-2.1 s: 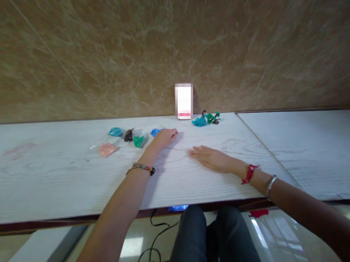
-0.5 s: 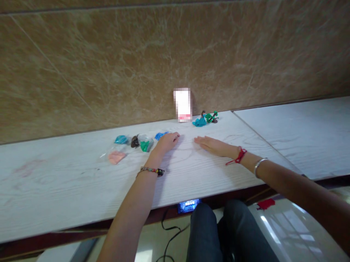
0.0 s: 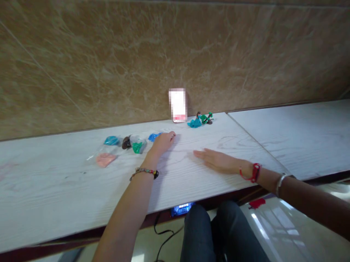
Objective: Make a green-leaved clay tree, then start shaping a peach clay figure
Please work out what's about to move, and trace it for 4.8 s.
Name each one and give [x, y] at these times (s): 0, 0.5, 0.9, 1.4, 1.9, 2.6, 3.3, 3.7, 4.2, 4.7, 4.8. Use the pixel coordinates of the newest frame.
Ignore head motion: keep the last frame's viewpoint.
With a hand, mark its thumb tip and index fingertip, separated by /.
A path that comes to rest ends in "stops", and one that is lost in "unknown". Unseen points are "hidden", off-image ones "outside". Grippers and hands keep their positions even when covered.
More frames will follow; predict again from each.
small blue clay ball: hidden hidden [205, 155] [199, 144] [191, 140] [189, 141] [191, 145] stops
right hand: [197, 158]/[186, 151] [189, 161]/[180, 155] [207, 154]/[199, 146] [198, 149]/[194, 144] [191, 144]/[188, 140] [192, 146]/[184, 144] [189, 149]/[181, 147] [189, 149]/[180, 147] [190, 151]/[181, 148] [189, 150]/[181, 148] [189, 154]/[180, 151]

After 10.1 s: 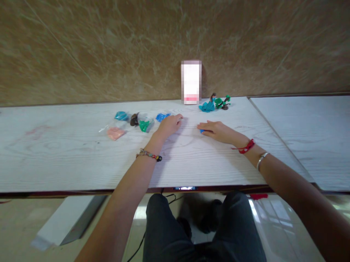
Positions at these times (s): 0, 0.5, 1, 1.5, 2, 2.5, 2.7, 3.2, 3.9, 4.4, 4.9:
bag of blue clay: [162, 117] [162, 117] [162, 117] [162, 117] [166, 115] [166, 116] [164, 115] [173, 114] [168, 116] [162, 118] [162, 118]
bag of peach clay: [115, 133] [115, 133] [115, 133] [115, 133] [115, 133] [115, 133] [115, 133] [115, 133] [115, 133] [134, 123] [157, 111]
left hand: [180, 121]/[182, 119] [180, 122]/[182, 119] [180, 122]/[182, 118] [180, 122]/[182, 120] [165, 113]/[167, 113] [165, 115]/[166, 113] [163, 115]/[163, 112] [176, 118]/[174, 104] [171, 118]/[167, 106] [122, 114]/[118, 110] [168, 110]/[159, 94]
right hand: [198, 137]/[190, 132] [202, 139]/[194, 131] [202, 137]/[197, 131] [202, 136]/[198, 129] [200, 133]/[196, 129] [201, 134]/[195, 127] [202, 134]/[196, 124] [204, 122]/[200, 118] [205, 120]/[200, 117] [204, 122]/[200, 119] [203, 123]/[198, 120]

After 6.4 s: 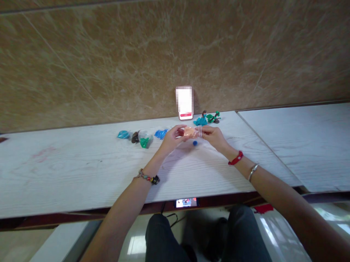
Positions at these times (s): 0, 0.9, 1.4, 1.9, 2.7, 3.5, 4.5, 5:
bag of peach clay: [190, 132] [191, 136] [191, 133] [190, 139] [190, 141] [193, 137] [192, 140] [191, 136]
left hand: [190, 137]/[187, 127] [192, 141]/[191, 135] [192, 138]/[192, 134] [192, 138]/[193, 133] [192, 137]/[193, 132] [191, 134]/[191, 130] [193, 133]/[192, 133] [192, 141]/[191, 140]
right hand: [198, 134]/[194, 133] [197, 137]/[195, 139] [197, 135]/[191, 131] [197, 139]/[193, 139] [194, 142]/[191, 144] [193, 140]/[191, 138] [193, 141]/[193, 141] [194, 141]/[190, 137]

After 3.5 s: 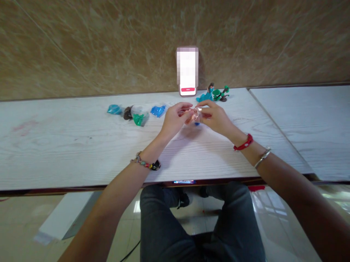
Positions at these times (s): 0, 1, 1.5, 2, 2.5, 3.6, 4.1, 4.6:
bag of peach clay: [195, 115] [193, 118] [192, 114] [191, 114] [192, 118] [192, 117] [193, 117] [188, 112]
left hand: [193, 112]/[193, 107] [195, 110]/[194, 110] [193, 120]/[193, 118] [193, 114]/[193, 114] [194, 119]/[189, 120] [196, 115]/[190, 115] [198, 113]/[190, 113] [186, 111]/[179, 111]
right hand: [195, 118]/[193, 117] [195, 120]/[194, 119] [197, 119]/[191, 115] [195, 119]/[192, 116] [195, 122]/[193, 121] [199, 123]/[198, 121] [196, 125]/[200, 127] [204, 114]/[204, 113]

